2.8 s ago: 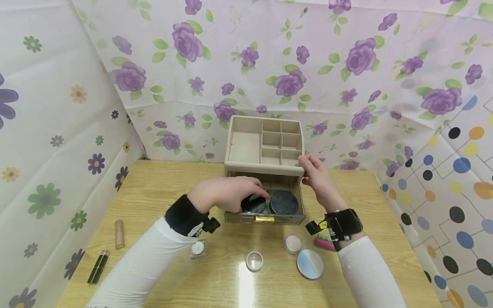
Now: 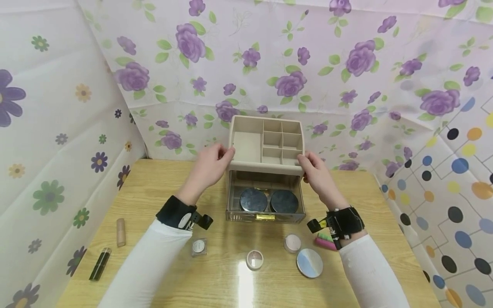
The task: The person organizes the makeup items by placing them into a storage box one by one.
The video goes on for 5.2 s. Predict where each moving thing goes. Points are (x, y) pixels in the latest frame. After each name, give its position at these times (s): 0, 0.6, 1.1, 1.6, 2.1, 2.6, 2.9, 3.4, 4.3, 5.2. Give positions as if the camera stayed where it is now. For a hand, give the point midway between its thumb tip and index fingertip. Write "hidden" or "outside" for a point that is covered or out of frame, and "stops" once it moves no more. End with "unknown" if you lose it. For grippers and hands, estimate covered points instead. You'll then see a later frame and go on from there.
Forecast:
round silver-white compact: (310, 264) (310, 264) (310, 264) (306, 263) (306, 261) (309, 260) (319, 250) (311, 208) (268, 188) (261, 181)
right hand: (295, 160) (306, 178) (305, 242) (298, 259) (299, 259) (303, 257) (310, 243) (303, 205) (261, 192) (256, 181)

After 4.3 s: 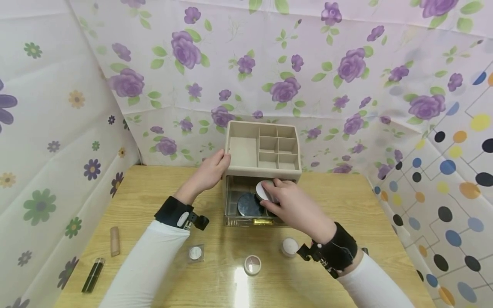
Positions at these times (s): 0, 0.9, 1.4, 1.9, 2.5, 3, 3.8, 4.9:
clear top drawer with gold handle: (263, 206) (263, 206) (263, 206) (263, 206) (263, 206) (263, 206) (262, 203) (261, 194)
right hand: (258, 196) (252, 185) (254, 187) (259, 188) (271, 230) (258, 228) (253, 221) (255, 205)

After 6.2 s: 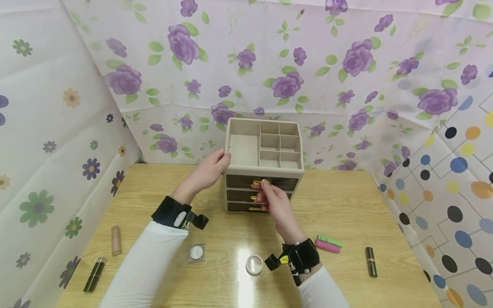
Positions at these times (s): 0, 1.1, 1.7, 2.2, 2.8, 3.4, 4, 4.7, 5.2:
clear middle drawer with gold handle: (254, 197) (258, 197) (260, 207) (259, 211) stops
right hand: (254, 184) (257, 200) (258, 215) (256, 224) (256, 223) (269, 228) (319, 238) (316, 245) (313, 246)

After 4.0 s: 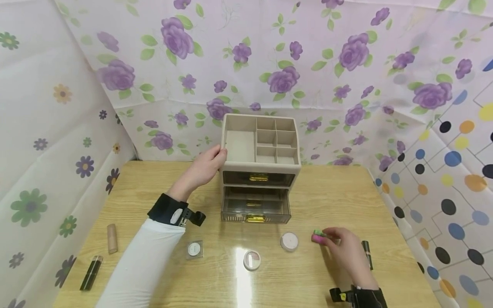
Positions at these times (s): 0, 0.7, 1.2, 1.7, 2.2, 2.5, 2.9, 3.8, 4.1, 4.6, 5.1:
pink lipstick tube: (321, 240) (319, 243) (318, 247) (317, 245) (315, 244) (310, 237) (292, 223) (261, 206) (258, 203) (248, 204) (242, 203)
right hand: (316, 233) (313, 240) (310, 241) (310, 237) (307, 231) (302, 223) (284, 211) (252, 194) (249, 193) (243, 193) (237, 199)

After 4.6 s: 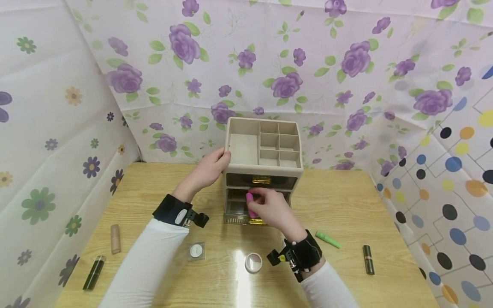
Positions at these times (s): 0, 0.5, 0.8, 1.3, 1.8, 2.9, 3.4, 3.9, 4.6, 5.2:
pink lipstick tube: (251, 205) (245, 204) (237, 203) (232, 202) stops
right hand: (246, 195) (240, 201) (234, 198) (229, 199) (229, 196) (265, 198) (289, 205) (319, 212) (354, 231) (360, 249)

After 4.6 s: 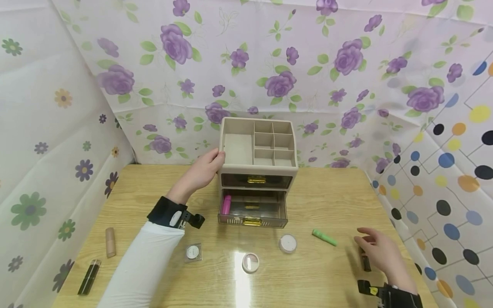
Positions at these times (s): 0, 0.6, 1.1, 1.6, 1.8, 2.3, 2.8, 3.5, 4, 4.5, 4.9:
black lipstick tube with metal band: (365, 260) (365, 256) (366, 256) (367, 255) (366, 253) (347, 240) (319, 228) (290, 217) (281, 214) (278, 212) (275, 208)
right hand: (350, 229) (356, 246) (360, 246) (361, 244) (360, 241) (340, 225) (312, 213) (284, 205) (275, 203) (270, 201) (266, 198)

